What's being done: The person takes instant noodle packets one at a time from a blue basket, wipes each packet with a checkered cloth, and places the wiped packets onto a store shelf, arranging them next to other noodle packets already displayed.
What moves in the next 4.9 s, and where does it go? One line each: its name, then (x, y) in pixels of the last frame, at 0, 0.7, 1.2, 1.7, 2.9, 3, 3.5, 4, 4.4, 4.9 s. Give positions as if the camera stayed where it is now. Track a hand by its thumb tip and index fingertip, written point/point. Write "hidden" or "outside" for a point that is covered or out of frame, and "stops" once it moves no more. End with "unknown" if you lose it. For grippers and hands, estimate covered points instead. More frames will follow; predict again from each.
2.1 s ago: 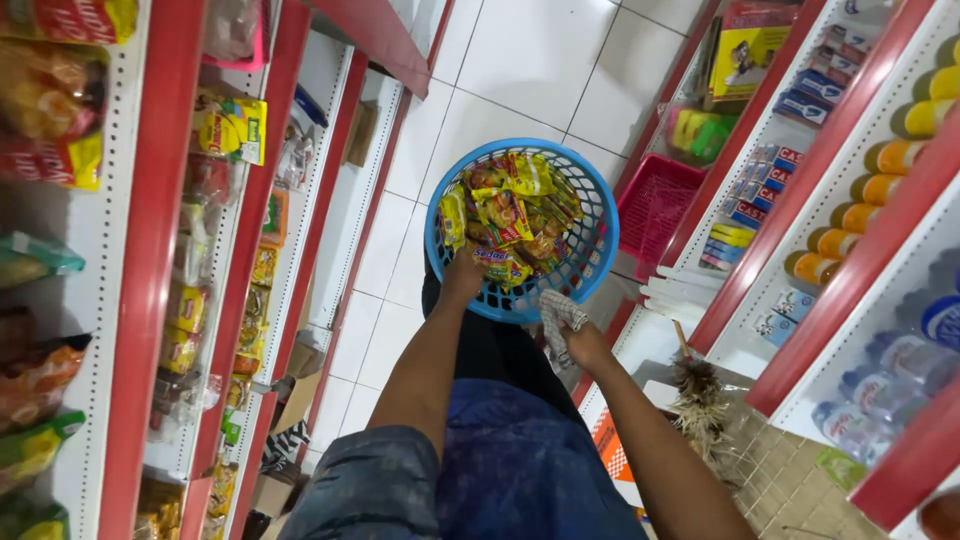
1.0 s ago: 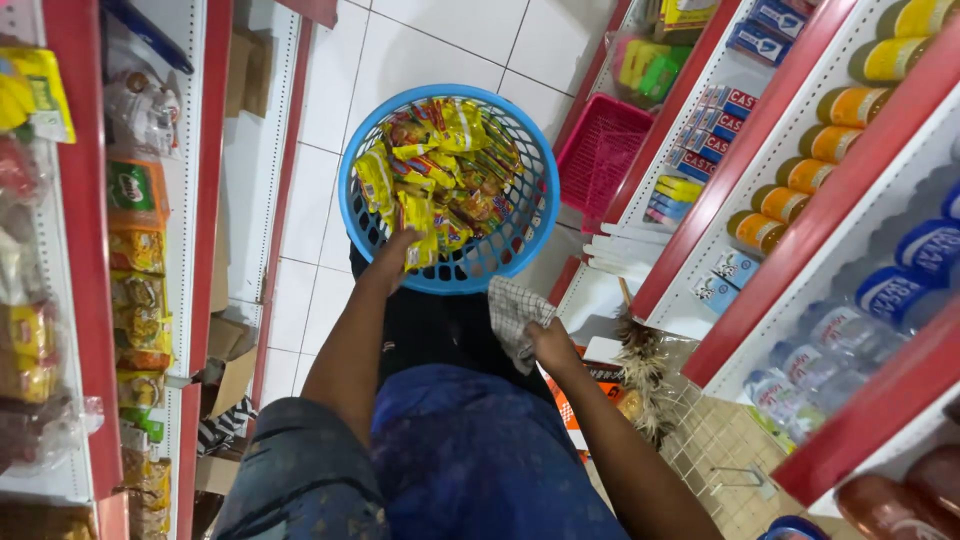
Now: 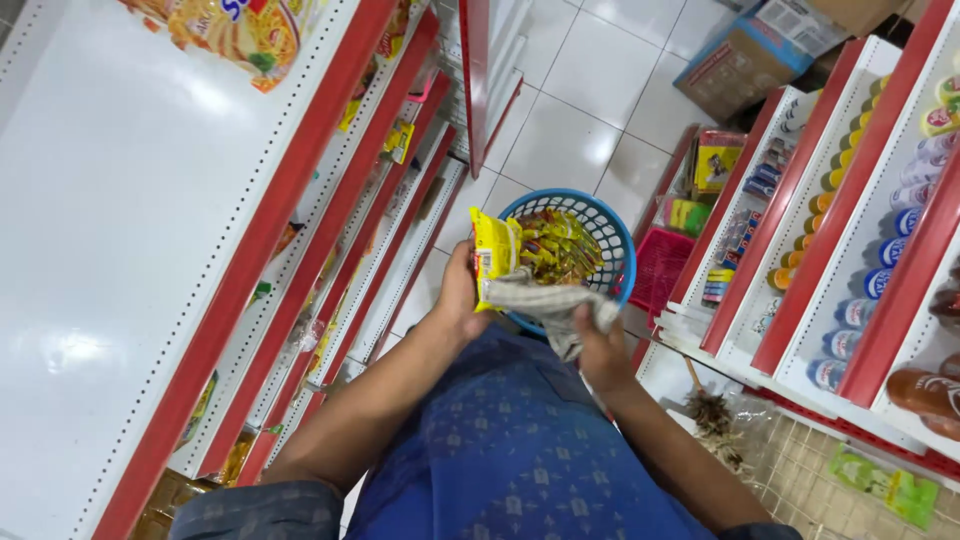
checkered cloth: (552, 307) (454, 320) (451, 353) (322, 341) (197, 224) (193, 222) (196, 221) (210, 205) (484, 318) (536, 303)
yellow Indomie noodle packet: (494, 258) (458, 347) (396, 336) (248, 310) outside outside outside hidden hidden hidden
left hand: (472, 236)/(512, 232) (406, 283)/(465, 282) (387, 349)/(388, 305) (215, 376)/(222, 310) outside outside outside unknown
right hand: (576, 307)/(558, 297) (460, 371)/(437, 347) (427, 322)/(438, 287) (290, 291)/(302, 262) (127, 170)/(159, 158) (123, 168)/(158, 157) (126, 163)/(163, 154) (180, 140)/(232, 161) (498, 285)/(503, 292) (532, 282)/(543, 266)

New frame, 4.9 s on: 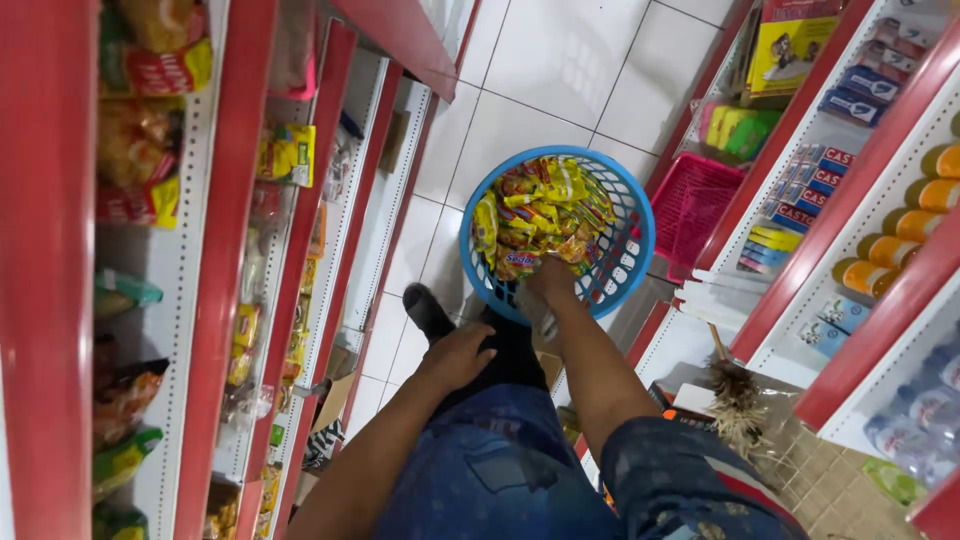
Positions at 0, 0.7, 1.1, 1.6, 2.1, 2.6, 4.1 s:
checkered cloth: (534, 305) (547, 210) (517, 274) (414, 488) outside outside outside
yellow Indomie noodle packet: hidden hidden (517, 228) (324, 429) outside outside outside
left hand: (494, 353)/(491, 330) (429, 350)/(422, 343) (453, 329)/(454, 323) (261, 435)/(327, 390) outside/(256, 539) outside outside
right hand: (527, 280)/(540, 253) (570, 189)/(564, 189) (524, 279)/(516, 258) (431, 479)/(425, 436) outside outside outside

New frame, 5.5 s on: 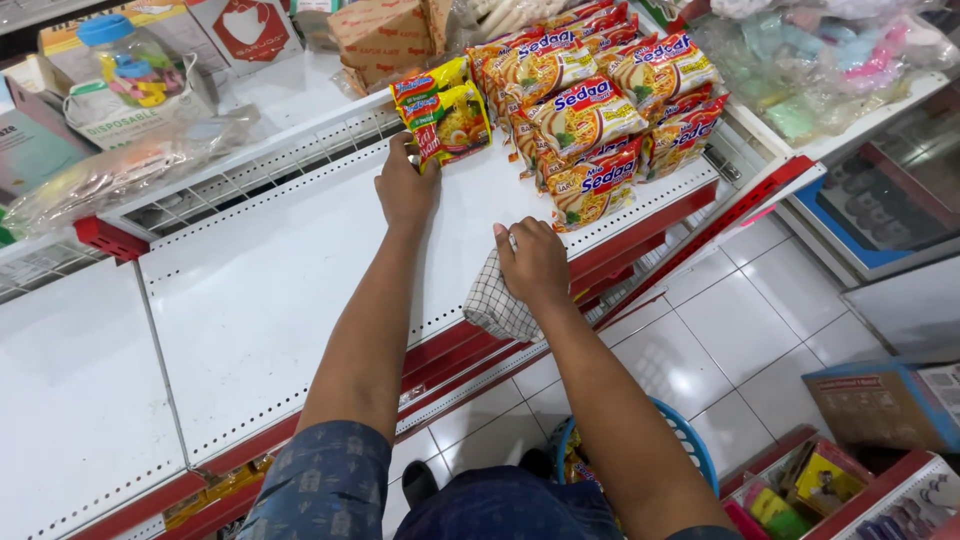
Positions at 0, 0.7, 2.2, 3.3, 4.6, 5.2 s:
checkered cloth: (498, 297) (497, 299) (576, 477) (585, 431) (645, 487) (621, 396)
yellow Indomie noodle packet: hidden hidden hidden hidden (596, 413) (518, 439)
left hand: (435, 164)/(410, 138) (444, 152)/(413, 137) (581, 448)/(574, 433) (523, 470)/(513, 463) (586, 413)/(593, 402) (500, 399)/(535, 413)
right hand: (496, 227)/(512, 246) (497, 229)/(513, 248) (590, 470)/(579, 459) (590, 409)/(597, 404) (680, 445)/(657, 443) (621, 422)/(628, 391)

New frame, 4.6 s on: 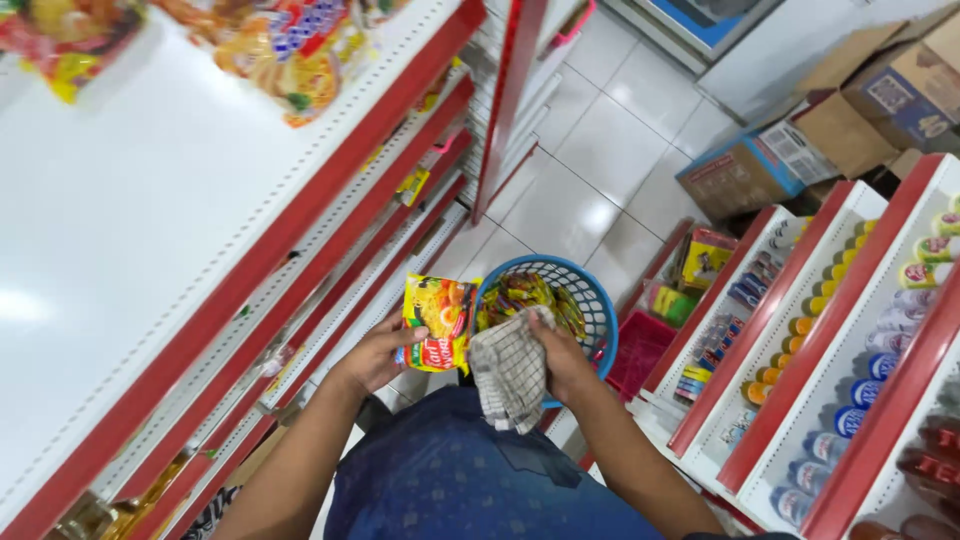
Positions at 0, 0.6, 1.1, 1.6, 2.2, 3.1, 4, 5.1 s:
checkered cloth: (510, 369) (419, 316) (300, 422) (412, 332) (342, 466) (231, 247) (233, 237) (237, 234)
yellow Indomie noodle packet: (439, 322) (322, 412) (303, 358) (330, 404) (253, 412) (84, 222) (37, 32) (44, 79)
left hand: (424, 330)/(438, 311) (298, 369)/(353, 361) (301, 347)/(347, 342) (305, 359)/(358, 353) (216, 350)/(279, 338) (128, 239)/(85, 221) (79, 71)/outside (196, 196)/(132, 176)
right hand: (530, 318)/(514, 322) (423, 344)/(427, 306) (327, 477)/(284, 443) (424, 350)/(421, 324) (369, 460)/(348, 444) (182, 191)/(217, 177) (181, 169)/(225, 165) (182, 164)/(228, 167)

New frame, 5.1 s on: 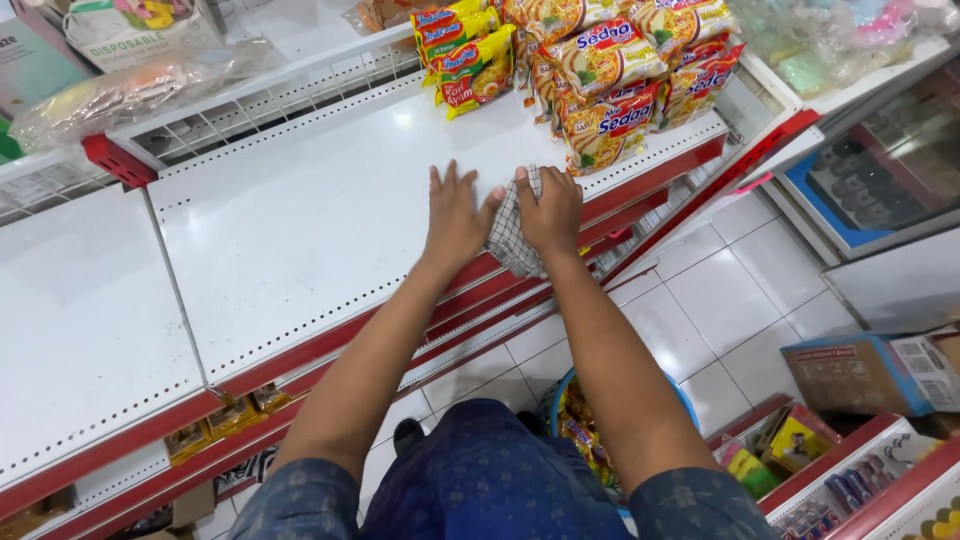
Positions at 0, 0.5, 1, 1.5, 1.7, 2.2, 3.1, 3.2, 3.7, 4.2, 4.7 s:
checkered cloth: (514, 229) (553, 397) (575, 427) (592, 414) (591, 398) (604, 400) (653, 405) (647, 403) (607, 367) (510, 390) (618, 374)
yellow Indomie noodle packet: hidden hidden hidden hidden hidden hidden (610, 380) (596, 365) (516, 372) (507, 349) (553, 391)
left hand: (505, 195)/(466, 168) (552, 386)/(553, 374) (563, 415)/(557, 397) (576, 417)/(569, 409) (549, 419)/(541, 413) (558, 407)/(550, 401) (592, 380)/(602, 376) (582, 371)/(590, 362) (504, 362)/(512, 345) (476, 329)/(519, 349) (524, 355)/(561, 363)
right hand: (519, 172)/(532, 185) (580, 394)/(569, 386) (585, 427)/(579, 425) (607, 401)/(607, 411) (607, 386)/(602, 386) (623, 389)/(620, 393) (655, 384)/(639, 385) (672, 352)/(646, 361) (618, 364)/(621, 347) (492, 438)/(483, 405) (663, 389)/(636, 366)

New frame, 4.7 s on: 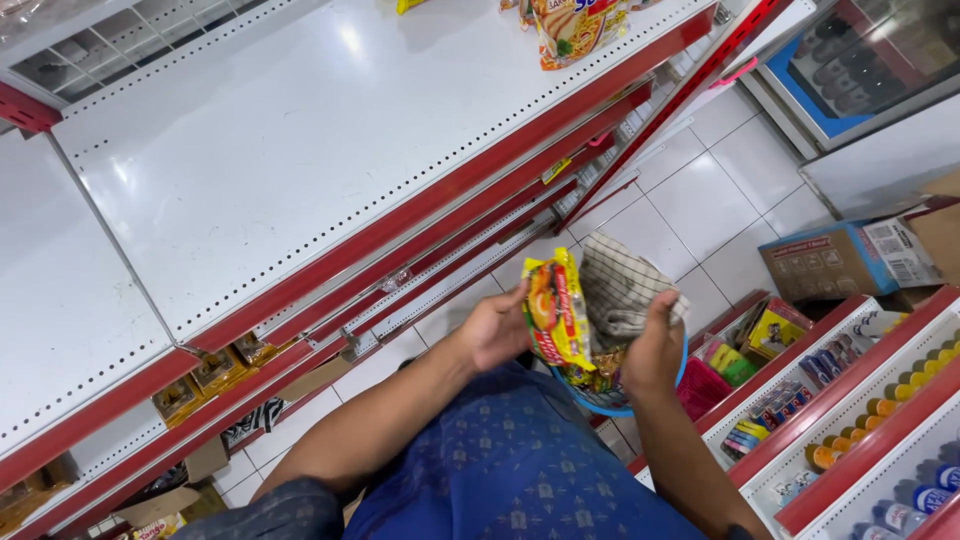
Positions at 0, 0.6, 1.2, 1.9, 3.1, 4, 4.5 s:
checkered cloth: (622, 285) (577, 367) (545, 328) (517, 168) (515, 170) (513, 169) (613, 323)
yellow Indomie noodle packet: (557, 310) (534, 289) (503, 293) (439, 44) outside hidden hidden
left hand: (524, 279)/(561, 282) (518, 237)/(536, 247) (539, 263)/(530, 242) (434, 72)/(404, 60) outside (494, 539)/(492, 530) (400, 410)/(383, 410)
right hand: (670, 294)/(640, 275) (617, 330)/(591, 345) (523, 307)/(519, 275) (499, 112)/(515, 88) (507, 108)/(516, 88) (499, 126)/(502, 92) (608, 293)/(619, 300)

